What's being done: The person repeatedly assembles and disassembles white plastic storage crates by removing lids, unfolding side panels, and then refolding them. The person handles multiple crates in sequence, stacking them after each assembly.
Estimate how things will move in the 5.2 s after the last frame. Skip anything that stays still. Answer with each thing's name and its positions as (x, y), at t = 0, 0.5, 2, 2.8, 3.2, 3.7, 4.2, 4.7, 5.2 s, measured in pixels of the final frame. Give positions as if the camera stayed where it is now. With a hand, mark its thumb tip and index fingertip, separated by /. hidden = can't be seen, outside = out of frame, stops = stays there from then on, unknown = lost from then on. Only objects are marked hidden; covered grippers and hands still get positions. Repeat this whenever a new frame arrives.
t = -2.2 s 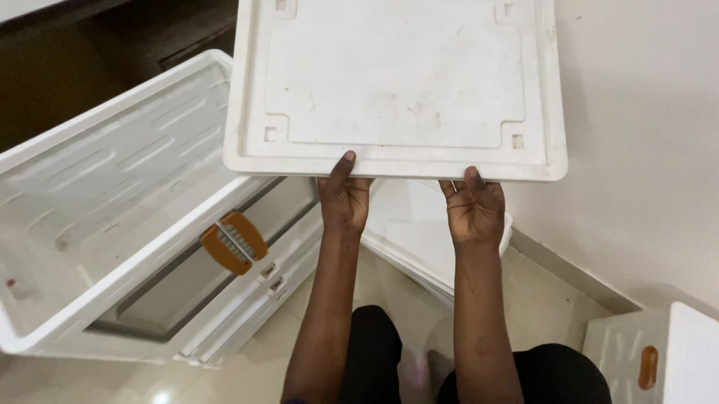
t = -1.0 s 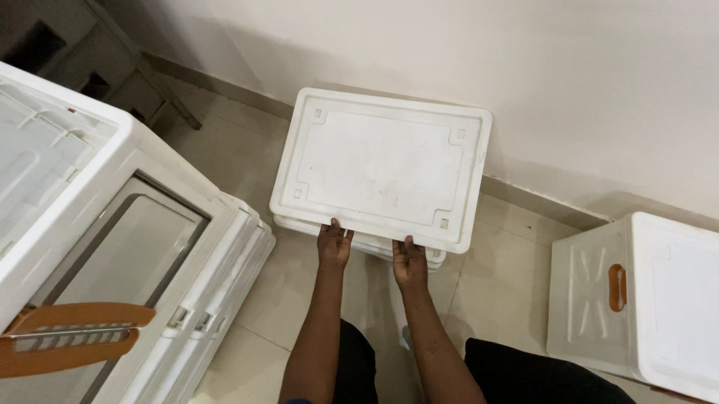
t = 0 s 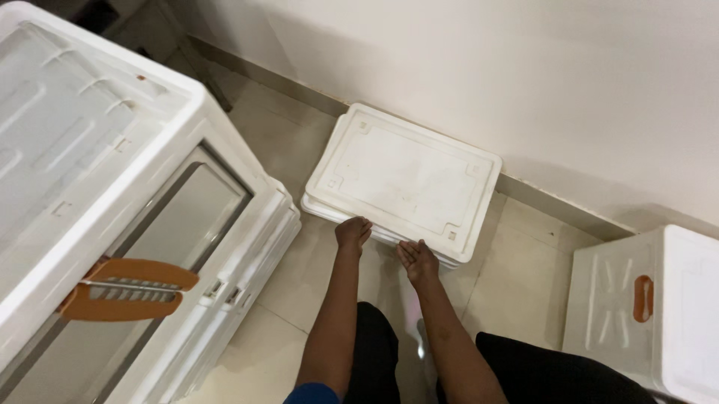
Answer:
white rectangular crate rim frame: (67, 140) (67, 140) outside outside outside outside outside outside outside
left hand: (363, 216)/(365, 217) (269, 186)/(273, 171) outside outside outside outside outside outside outside
right hand: (420, 239)/(409, 242) (343, 152)/(319, 145) outside outside outside outside outside (87, 36)/(98, 31) (126, 55)/(127, 35)

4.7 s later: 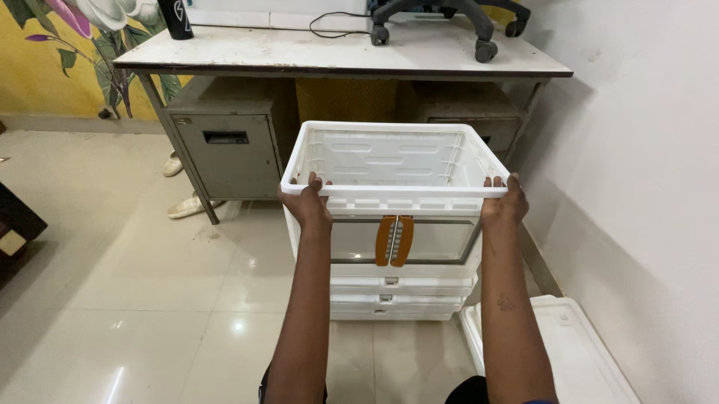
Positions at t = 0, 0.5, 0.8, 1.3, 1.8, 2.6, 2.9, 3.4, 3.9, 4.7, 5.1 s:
white rectangular crate rim frame: (393, 157) (396, 159) (396, 162) (397, 160) (396, 148) (417, 149) (435, 153) (483, 160) (557, 192) outside (658, 401)
left hand: (319, 183)/(291, 177) (318, 188)/(288, 178) (317, 190)/(289, 180) (315, 191)/(288, 182) (316, 198)/(281, 191) (330, 197)/(292, 186) (347, 200)/(310, 187) (373, 208)/(341, 190) (425, 225)/(396, 198) (572, 315)/(557, 280) (559, 353)/(551, 340)
right hand: (513, 177)/(511, 176) (511, 188)/(514, 181) (511, 190)/(513, 182) (510, 193)/(514, 186) (510, 193)/(516, 183) (542, 202)/(544, 188) (565, 217)/(572, 208) (631, 253)/(639, 239) outside outside outside

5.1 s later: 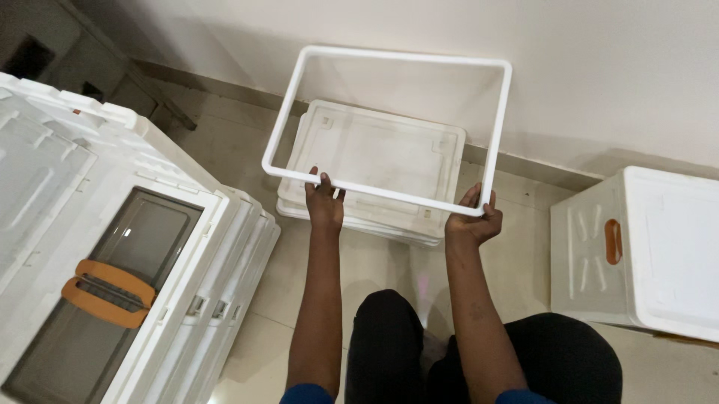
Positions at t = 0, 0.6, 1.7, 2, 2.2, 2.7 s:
white rectangular crate rim frame: (393, 126) (378, 162) (381, 163) (380, 174) stops
left hand: (323, 175)/(313, 168) (336, 201)/(333, 202) (348, 211)/(349, 208) (311, 194)/(310, 186) (234, 208)/(232, 196) (81, 323)/(70, 316)
right hand: (485, 206)/(488, 188) (457, 223)/(461, 209) (453, 204)/(458, 194) (384, 170)/(382, 162) (307, 176)/(300, 172) (116, 277)/(110, 263)

